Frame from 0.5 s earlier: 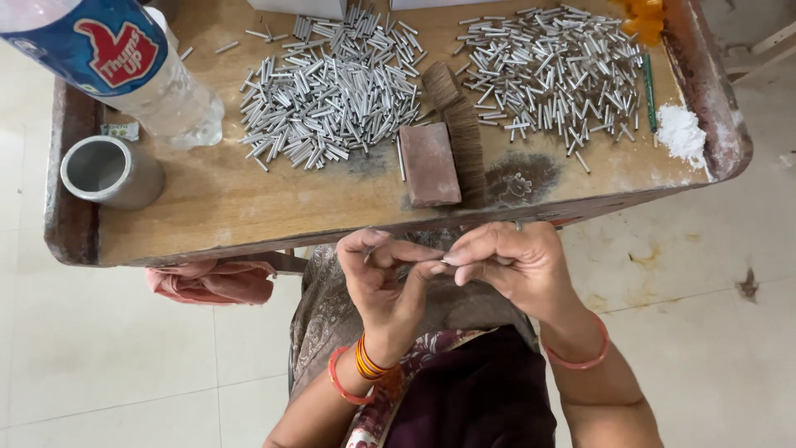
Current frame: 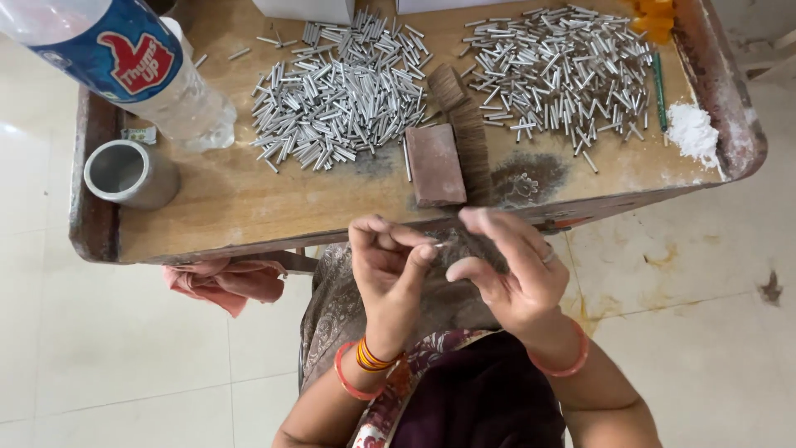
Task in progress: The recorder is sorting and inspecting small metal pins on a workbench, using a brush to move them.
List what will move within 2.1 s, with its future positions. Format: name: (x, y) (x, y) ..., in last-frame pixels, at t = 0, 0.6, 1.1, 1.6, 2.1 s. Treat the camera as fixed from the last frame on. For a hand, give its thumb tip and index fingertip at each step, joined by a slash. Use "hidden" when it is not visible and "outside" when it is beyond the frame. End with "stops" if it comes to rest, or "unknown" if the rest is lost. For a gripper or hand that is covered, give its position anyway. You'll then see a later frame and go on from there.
small thin metal pin: (437, 245) (449, 245) (466, 220) (482, 195) (498, 171)
left hand: (430, 244)/(391, 225) (440, 241)/(408, 225) (475, 196)/(462, 141) (475, 179)/(477, 148) (477, 182)/(472, 169)
right hand: (448, 265)/(470, 223) (458, 249)/(457, 229) (540, 173)/(533, 124) (490, 177)/(488, 162) (503, 180)/(510, 170)

